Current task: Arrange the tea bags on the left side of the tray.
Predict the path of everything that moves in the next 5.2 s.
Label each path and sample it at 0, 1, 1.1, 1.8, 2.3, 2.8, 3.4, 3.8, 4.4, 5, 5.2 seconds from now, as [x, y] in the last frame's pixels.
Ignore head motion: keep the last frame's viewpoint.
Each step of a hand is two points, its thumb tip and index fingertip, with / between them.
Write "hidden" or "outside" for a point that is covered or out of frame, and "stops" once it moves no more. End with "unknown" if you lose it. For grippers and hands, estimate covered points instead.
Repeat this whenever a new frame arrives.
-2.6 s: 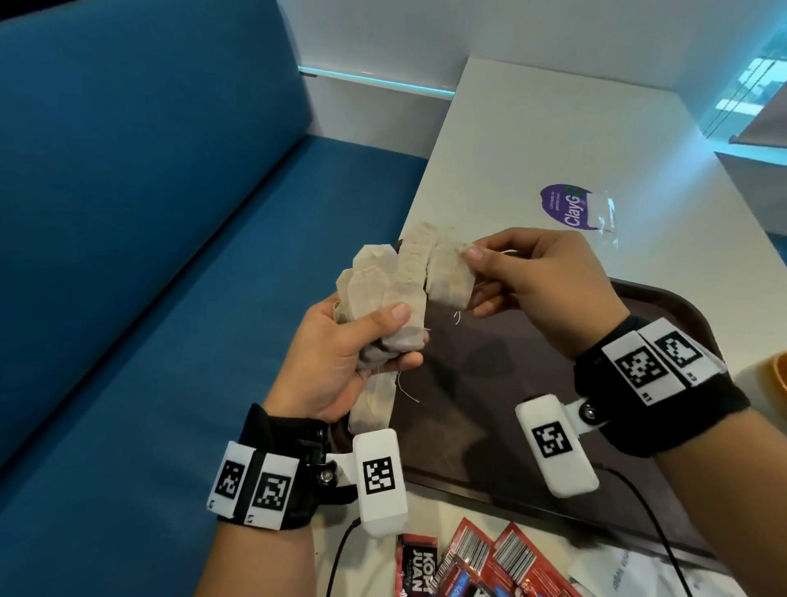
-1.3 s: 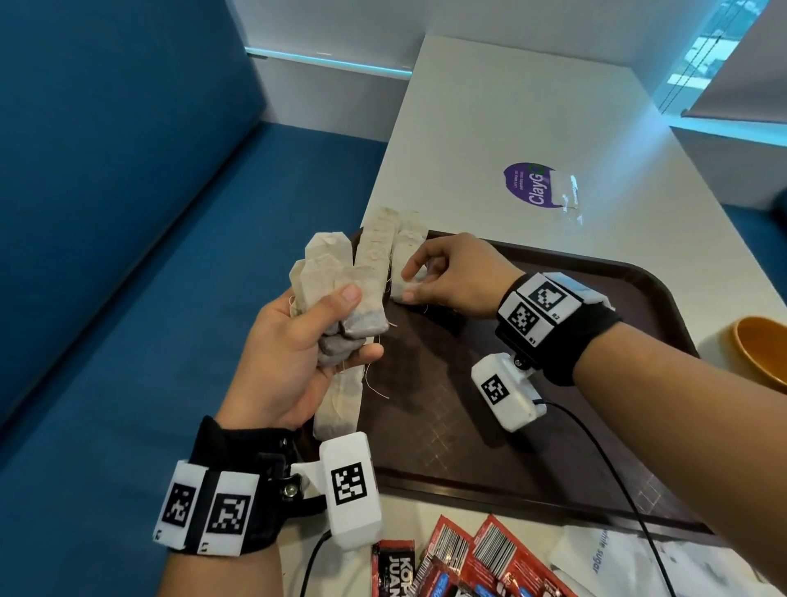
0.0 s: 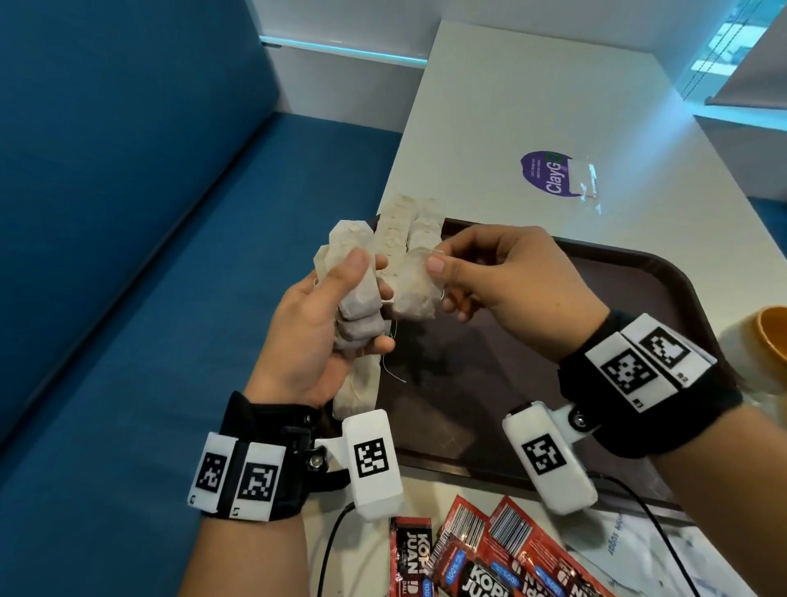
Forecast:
bunch of tea bags: [352, 286] [350, 277] [349, 277] [346, 273] [347, 274] [348, 274] [363, 295] [352, 284] [329, 279] [333, 277] [338, 281]
tea bag: hidden hidden hidden hidden hidden hidden [396, 272] [422, 258] [418, 304] [416, 291] [416, 289]
left hand: [359, 250]/[385, 261] [365, 283]/[378, 260] [362, 283]/[378, 260] [367, 280]/[374, 265] [362, 281]/[374, 264] [364, 280]/[376, 264] [397, 285]/[405, 272] [351, 254]/[372, 262] [332, 251]/[353, 256] [339, 255]/[359, 257] [342, 263]/[363, 264]
right hand: [432, 263]/[436, 269] [426, 265]/[432, 261] [429, 264]/[436, 248] [432, 260]/[440, 257] [438, 243]/[436, 240] [437, 238]/[435, 234] [404, 280]/[410, 250] [431, 243]/[436, 238] [420, 280]/[426, 290] [411, 311]/[415, 289] [409, 310]/[414, 288]

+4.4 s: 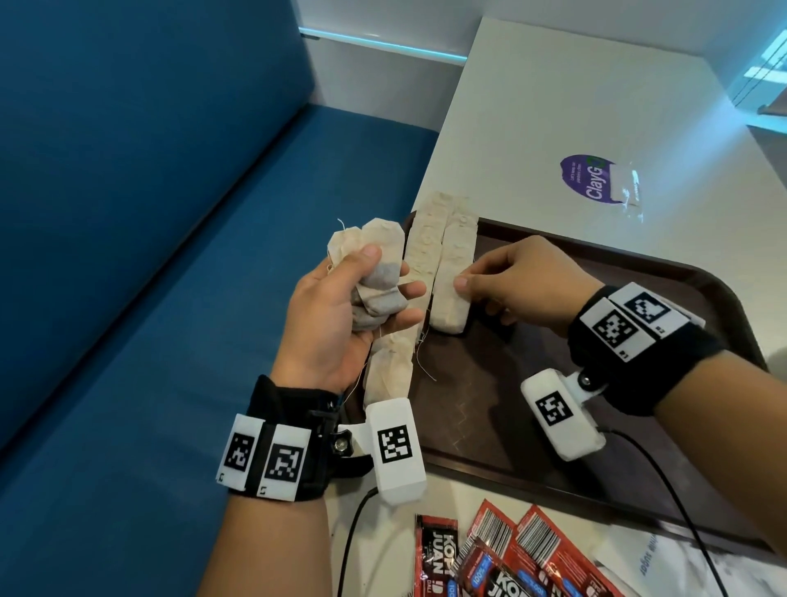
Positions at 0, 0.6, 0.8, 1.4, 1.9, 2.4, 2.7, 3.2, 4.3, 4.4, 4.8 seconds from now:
bunch of tea bags: [368, 273] [372, 272] [376, 276] [387, 286] [384, 283] [364, 266] [368, 265] [369, 266] [381, 268] [381, 270] [381, 278]
tea bag: hidden hidden hidden [426, 256] [436, 251] [446, 330] [453, 323] [450, 312] [451, 311] [451, 311] hidden
tea bag: hidden hidden hidden hidden hidden hidden hidden hidden [417, 268] [424, 272] [436, 294]
left hand: [374, 245]/[392, 252] [381, 249]/[398, 253] [384, 258]/[401, 260] [418, 278]/[420, 265] [413, 267]/[413, 263] [388, 277]/[394, 250] [395, 279]/[393, 251] [395, 278]/[394, 251] [407, 276]/[413, 259] [414, 278]/[415, 261] [424, 278]/[421, 267]
right hand: [455, 280]/[460, 290] [445, 311]/[449, 289] [442, 309]/[449, 288] [439, 235]/[439, 242] [457, 233]/[459, 241] [455, 302]/[456, 312] [460, 299]/[462, 306] [450, 333]/[453, 309] [454, 257]/[453, 263] [463, 229]/[458, 245] [442, 277]/[448, 279]

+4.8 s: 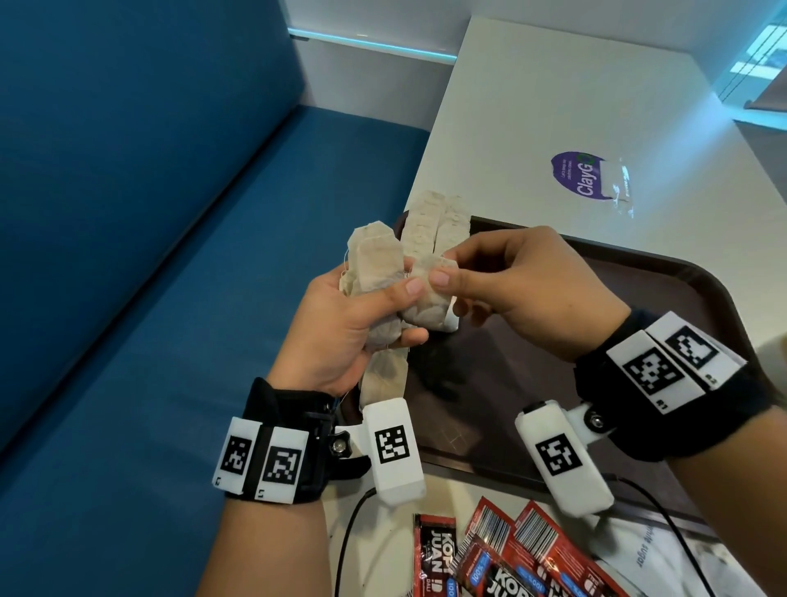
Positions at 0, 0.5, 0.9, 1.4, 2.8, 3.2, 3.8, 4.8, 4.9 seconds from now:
bunch of tea bags: [374, 278] [341, 264] [346, 266] [352, 263] [372, 279] [357, 272] [357, 271] [382, 294] [381, 291]
tea bag: [429, 293] [440, 327] [437, 326] [435, 319] [437, 320] hidden hidden hidden hidden
tea bag: hidden hidden hidden hidden [434, 267] [428, 361] [436, 331] stops
left hand: [417, 277]/[414, 266] [358, 268]/[374, 251] [360, 271]/[377, 258] [375, 264]/[378, 257] [386, 254]/[405, 261] [360, 260]/[386, 252] [361, 260]/[385, 252] [418, 285]/[424, 289] [403, 265]/[413, 284]
right hand: [435, 276]/[441, 277] [446, 299]/[449, 308] [445, 308]/[453, 308] [433, 340]/[441, 315] [452, 247]/[452, 252] [434, 332]/[437, 335] [439, 321]/[450, 305] [445, 260]/[450, 261] [453, 258]/[458, 260]

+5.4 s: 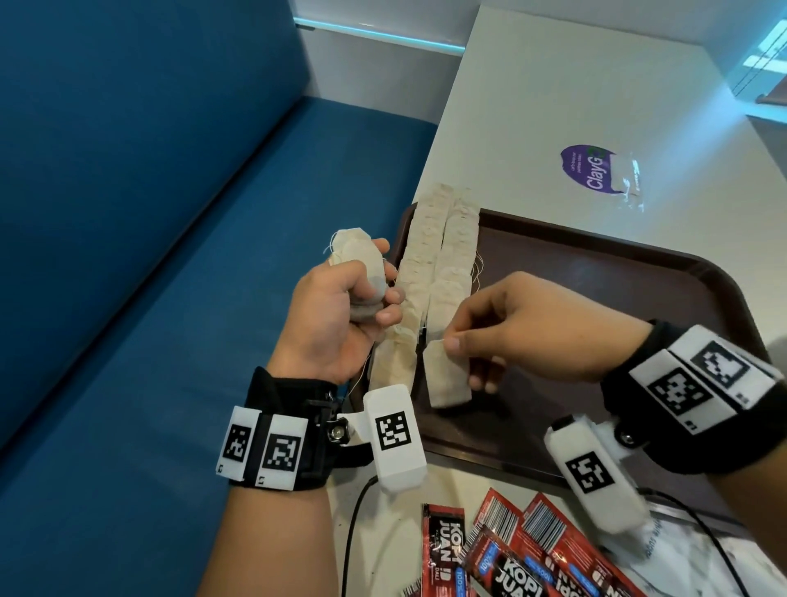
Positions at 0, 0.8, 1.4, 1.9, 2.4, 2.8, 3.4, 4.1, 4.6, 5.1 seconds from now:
bunch of tea bags: [358, 267] [372, 264] [383, 273] [384, 280] [355, 253] [359, 251] [362, 265] [403, 483] outside outside
tea bag: [446, 374] [436, 344] [439, 341] [439, 341] [439, 341] hidden hidden hidden hidden hidden
tea bag: hidden hidden [415, 251] [449, 271] [448, 399] [442, 354] stops
tea bag: hidden hidden hidden hidden hidden hidden hidden hidden outside [531, 459]
left hand: [371, 291]/[387, 251] [401, 276]/[400, 247] [426, 281]/[431, 258] [407, 248]/[417, 270] [389, 275]/[380, 223] [373, 235]/[399, 233] [378, 303]/[394, 249] [469, 560]/[480, 488] outside outside
right hand: [447, 344]/[453, 356] [441, 371]/[447, 345] [450, 256]/[458, 257] [470, 251]/[470, 249] [443, 375]/[443, 376] [448, 332]/[453, 317] [442, 385]/[435, 344] [532, 533]/[537, 475] outside [554, 436]/[551, 438]

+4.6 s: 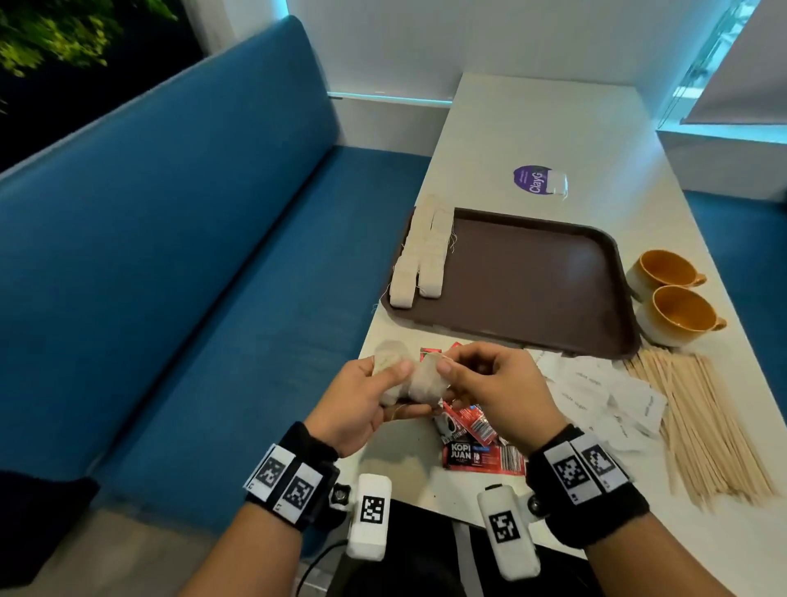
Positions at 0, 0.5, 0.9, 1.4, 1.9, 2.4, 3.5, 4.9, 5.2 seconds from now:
bunch of tea bags: [391, 369] [368, 388] [368, 387] [369, 387] [368, 383] [374, 390] [369, 386] stops
tea bag: [428, 379] [453, 288] [428, 300] [427, 292] [423, 290] [423, 290] [423, 290] hidden hidden
tea bag: hidden hidden hidden hidden hidden hidden [421, 373] [421, 298] [420, 297]
left hand: [411, 365]/[425, 367] [375, 377]/[389, 391] [372, 376]/[389, 392] [373, 376]/[389, 391] [378, 400]/[387, 385] [390, 400]/[397, 397] [382, 381]/[390, 395] [376, 392]/[380, 375] [380, 387]/[385, 376]
right hand: [442, 365]/[442, 366] [464, 283]/[463, 284] [434, 288]/[436, 291] [423, 299]/[429, 288] [431, 273]/[434, 271] [390, 376]/[390, 356] [414, 371]/[420, 370] [417, 299]/[424, 292] [411, 297]/[417, 290]

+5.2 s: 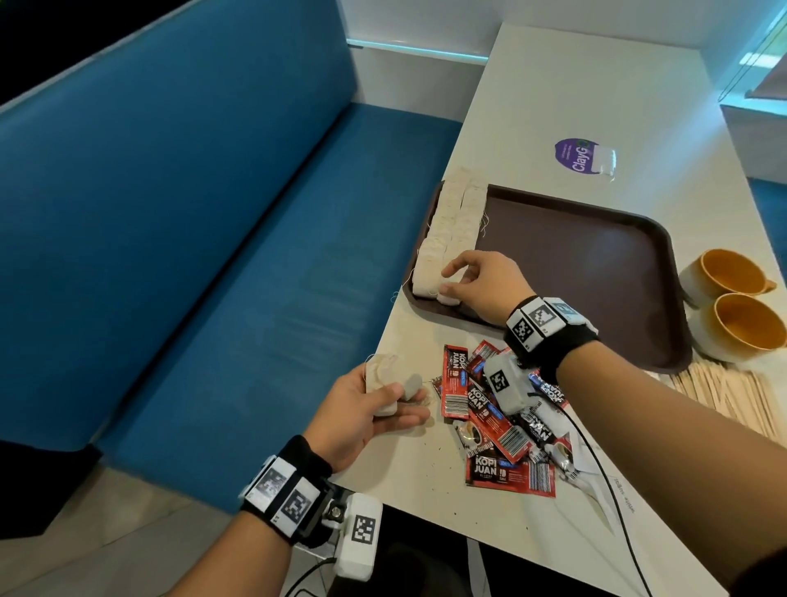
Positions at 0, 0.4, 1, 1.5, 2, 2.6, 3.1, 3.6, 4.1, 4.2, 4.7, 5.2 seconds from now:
bunch of tea bags: [391, 382] [390, 382] [386, 382] [385, 382] [388, 382] [403, 358] hidden hidden hidden hidden hidden hidden
tea bag: hidden hidden hidden hidden hidden [420, 359] [455, 288] [454, 292] stops
left hand: [400, 387]/[405, 373] [410, 392]/[414, 378] [395, 393]/[407, 387] [395, 391]/[407, 385] [392, 408]/[407, 382] [413, 367]/[414, 351] [421, 276]/[421, 284] [429, 283]/[418, 261] [432, 289]/[413, 274] [431, 291]/[413, 276] [424, 288]/[429, 287] [427, 282]/[434, 276]
right hand: [439, 286]/[445, 278] [402, 373]/[399, 352] [463, 287]/[466, 287] [454, 285]/[466, 277] [444, 295]/[447, 286] [418, 359]/[426, 360] [459, 288]/[462, 285] [455, 292]/[470, 285] [447, 304]/[452, 301] [446, 304]/[452, 301] [453, 301]/[449, 301] [456, 297]/[457, 293]

